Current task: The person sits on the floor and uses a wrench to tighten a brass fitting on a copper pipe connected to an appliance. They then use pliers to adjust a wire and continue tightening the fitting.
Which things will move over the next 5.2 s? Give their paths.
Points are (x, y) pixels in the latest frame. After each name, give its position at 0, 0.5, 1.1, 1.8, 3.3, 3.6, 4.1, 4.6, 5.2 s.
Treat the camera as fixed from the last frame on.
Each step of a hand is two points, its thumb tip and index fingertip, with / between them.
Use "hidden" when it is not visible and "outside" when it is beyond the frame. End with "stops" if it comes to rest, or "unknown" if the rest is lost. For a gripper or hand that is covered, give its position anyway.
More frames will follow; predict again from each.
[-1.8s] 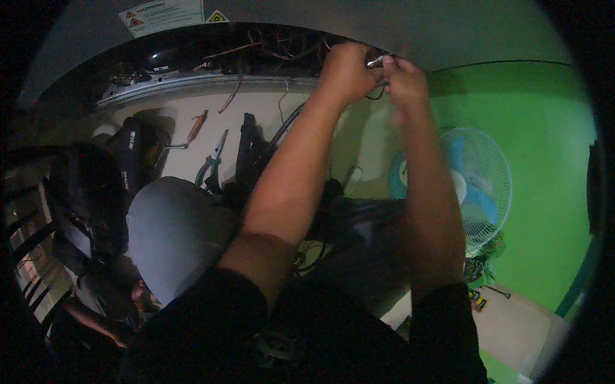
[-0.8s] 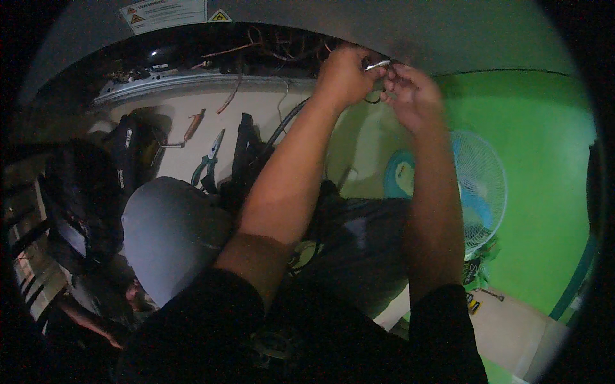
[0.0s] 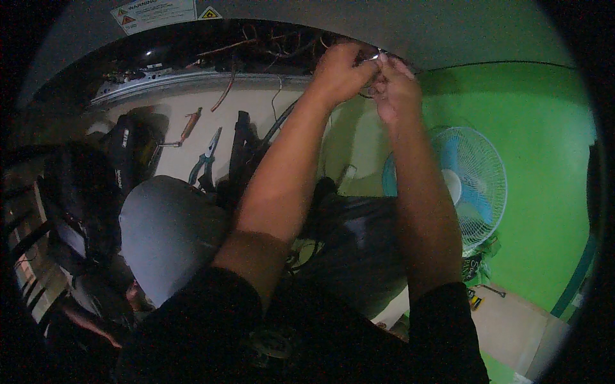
left hand: (375, 62)/(369, 53) (368, 61)/(363, 46) (368, 70)/(370, 53) (374, 62)/(369, 52) (364, 57)/(362, 52) (357, 57)/(358, 46) (360, 63)/(359, 52) (364, 67)/(369, 55) (357, 66)/(355, 58)
right hand: (378, 55)/(379, 56) (375, 48)/(379, 53) (377, 72)/(388, 61) (378, 77)/(376, 53) (377, 70)/(383, 61) (373, 72)/(374, 54) (373, 80)/(375, 54) (383, 83)/(390, 58) (370, 69)/(375, 56)

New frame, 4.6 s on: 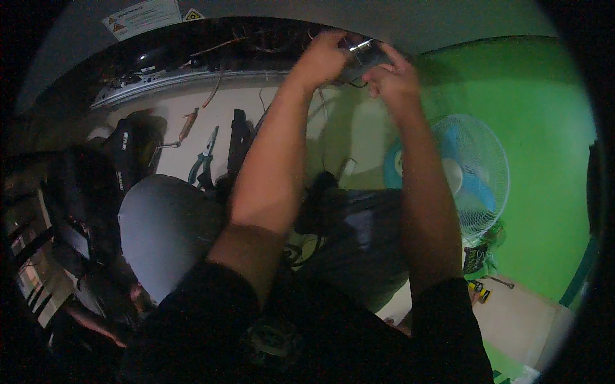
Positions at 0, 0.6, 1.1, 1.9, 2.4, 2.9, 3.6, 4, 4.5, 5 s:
left hand: (351, 57)/(355, 45) (344, 57)/(342, 49) (349, 56)/(347, 48) (355, 57)/(348, 42) (357, 55)/(346, 56) (355, 53)/(346, 52) (355, 57)/(346, 46) (356, 50)/(349, 46) (359, 53)/(351, 49) (355, 61)/(338, 55)
right hand: (371, 72)/(377, 47) (357, 59)/(361, 46) (368, 73)/(364, 42) (360, 66)/(365, 43) (355, 62)/(352, 46) (354, 57)/(362, 53) (357, 37)/(369, 51) (367, 49)/(363, 47) (375, 52)/(361, 43) (366, 51)/(356, 43)

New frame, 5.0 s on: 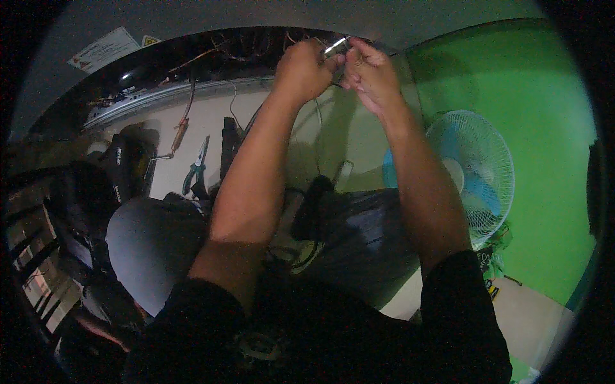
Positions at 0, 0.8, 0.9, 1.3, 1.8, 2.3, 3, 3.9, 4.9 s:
black hose with brass and silver fitting: (332, 48) (325, 50) (326, 50) (326, 46) (327, 45) (327, 45) (327, 45) (320, 42) (326, 42)
left hand: (339, 60)/(323, 56) (334, 59)/(319, 53) (333, 61)/(318, 54) (331, 56)/(317, 53) (332, 55)/(315, 53) (332, 56)/(320, 43) (329, 57)/(319, 43) (327, 54)/(313, 38) (328, 49)/(322, 48)
right hand: (348, 50)/(340, 42) (331, 33)/(331, 42) (329, 35)/(330, 44) (347, 55)/(345, 48) (345, 46)/(336, 48) (336, 38)/(329, 43) (336, 35)/(331, 46) (323, 27)/(321, 31) (372, 56)/(371, 56)

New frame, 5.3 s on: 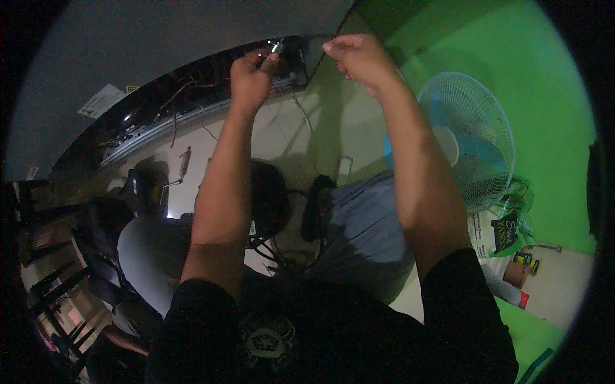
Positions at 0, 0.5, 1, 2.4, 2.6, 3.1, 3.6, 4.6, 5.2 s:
black hose with brass and silver fitting: (275, 50) (276, 50) (276, 49) (266, 68) (268, 68) (269, 67) (270, 65) (269, 66) (282, 45)
left hand: (275, 57)/(275, 59) (278, 55)/(272, 54) (278, 54)/(272, 55) (266, 94)/(259, 96) (266, 93)/(263, 99) (267, 98)/(255, 92) (255, 97)/(251, 90) (256, 96)/(249, 80) (294, 43)/(289, 48)
right hand: (321, 48)/(326, 49) (320, 49)/(326, 49) (300, 46)/(296, 44) (277, 265)/(277, 258) (273, 271)/(273, 270) (274, 265)/(274, 266) (278, 262)/(277, 264) (279, 258)/(276, 262) (276, 254)/(273, 257)

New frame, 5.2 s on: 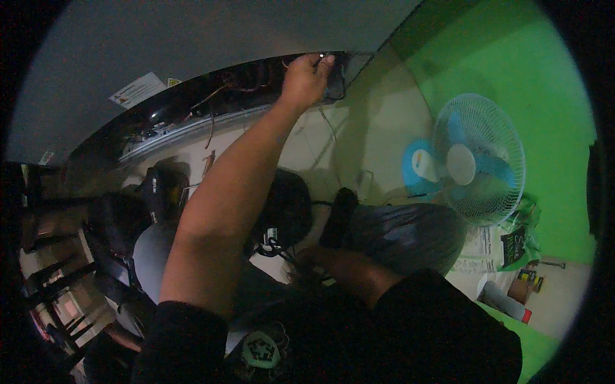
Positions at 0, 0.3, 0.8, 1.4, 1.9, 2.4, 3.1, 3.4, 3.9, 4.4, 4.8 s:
right hand: (296, 263)/(293, 266) (296, 262)/(292, 265) (297, 262)/(292, 265) (295, 260)/(289, 263) (305, 140)/(296, 136) (332, 84)/(322, 82) (323, 95)/(319, 94) (326, 90)/(319, 91) (323, 89)/(320, 86) (326, 85)/(320, 89) (332, 135)/(334, 132)

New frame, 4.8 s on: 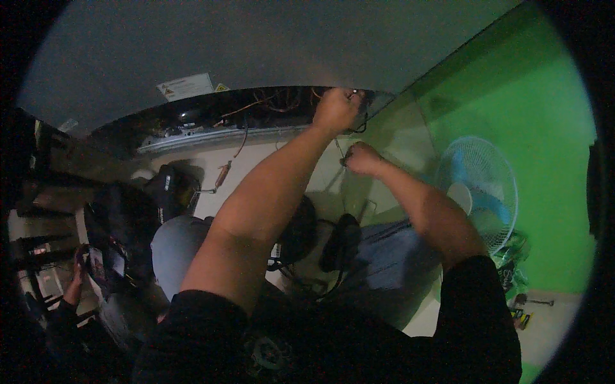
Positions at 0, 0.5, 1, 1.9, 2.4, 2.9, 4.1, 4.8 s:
right hand: (346, 163)/(348, 160) (345, 147)/(345, 141) (339, 137)/(343, 139) (338, 133)/(341, 131) (339, 138)/(341, 132) (338, 130)/(342, 129) (337, 137)/(338, 135) (333, 138)/(331, 134)

